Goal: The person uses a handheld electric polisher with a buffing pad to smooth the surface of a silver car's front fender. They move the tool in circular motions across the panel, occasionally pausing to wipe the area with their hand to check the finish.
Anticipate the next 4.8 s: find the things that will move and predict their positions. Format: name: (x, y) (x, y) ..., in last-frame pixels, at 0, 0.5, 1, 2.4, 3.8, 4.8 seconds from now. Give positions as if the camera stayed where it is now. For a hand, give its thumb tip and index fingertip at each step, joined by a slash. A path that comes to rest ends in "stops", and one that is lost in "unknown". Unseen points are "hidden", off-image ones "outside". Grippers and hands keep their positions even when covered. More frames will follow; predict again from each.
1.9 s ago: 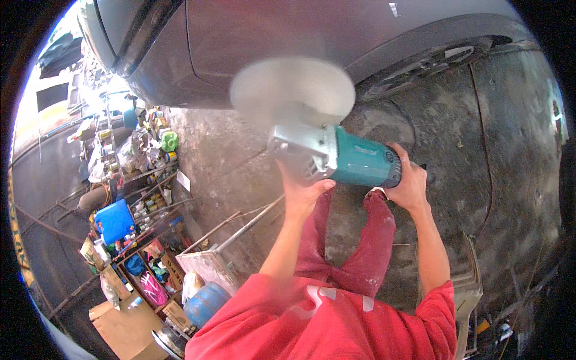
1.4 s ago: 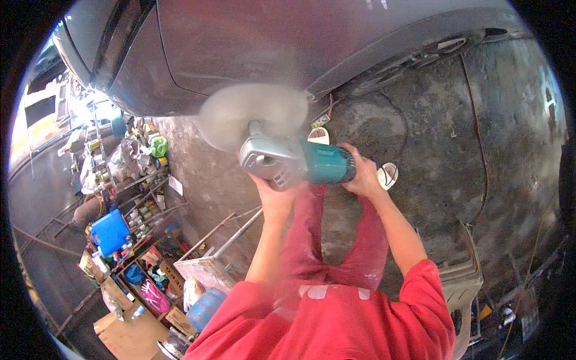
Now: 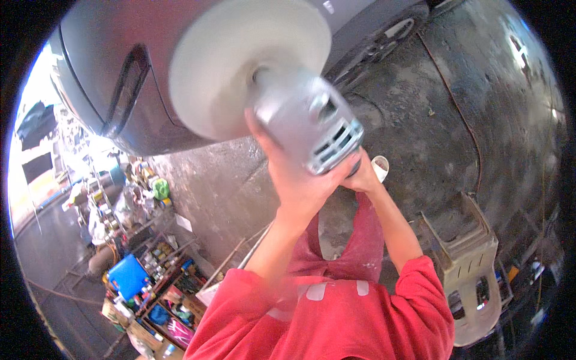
teal electric polisher with buffing pad: (301, 121) (246, 164) (380, 60) (351, 47) (285, 131) (291, 153)
left hand: (352, 155)/(239, 114) (287, 179)/(213, 172) (433, 111)/(363, 21) (407, 106)/outside (337, 172)/(241, 146) (340, 169)/(247, 153)
right hand: (329, 179)/(337, 135) (310, 193)/(311, 159) (362, 158)/(379, 126) (332, 168)/(351, 131) (399, 173)/(398, 115) (371, 177)/(367, 132)

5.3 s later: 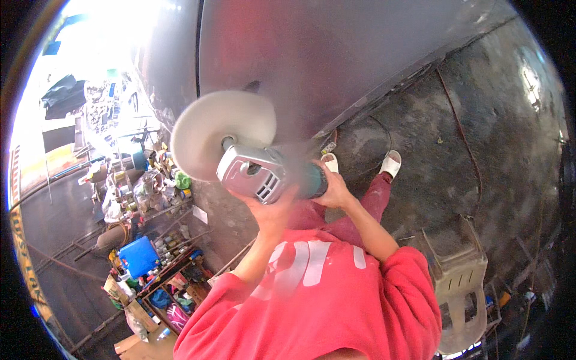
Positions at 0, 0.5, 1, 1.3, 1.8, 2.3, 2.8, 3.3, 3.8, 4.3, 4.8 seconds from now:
teal electric polisher with buffing pad: (256, 173) (415, 66) (311, 122) (269, 125) outside (270, 112) hidden hidden outside hidden outside
left hand: (296, 185)/(228, 176) (431, 125)/(383, 45) (337, 163)/(286, 118) (309, 162)/(248, 125) unknown
right hand: (311, 198)/(314, 161) (369, 158)/(383, 128) (307, 193)/(323, 159) (300, 191)/(316, 150) (409, 98)/(415, 61) (326, 175)/(339, 134) (431, 71)/(439, 32) (440, 81)/(447, 38) (431, 116)/(433, 62) (437, 85)/(433, 50) (420, 93)/(425, 62)

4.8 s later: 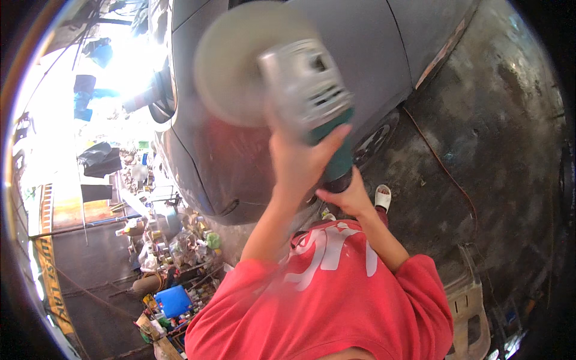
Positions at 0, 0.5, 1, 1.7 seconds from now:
teal electric polisher with buffing pad: (304, 90) (314, 111) (282, 199) (325, 138)
left hand: (341, 130)/(277, 92) (347, 153)/(293, 111) (319, 211)/(303, 198) (347, 181)/(299, 146)
right hand: (319, 192)/(331, 162) (318, 201)/(328, 175) (330, 226)/(331, 194) (335, 211)/(343, 184)

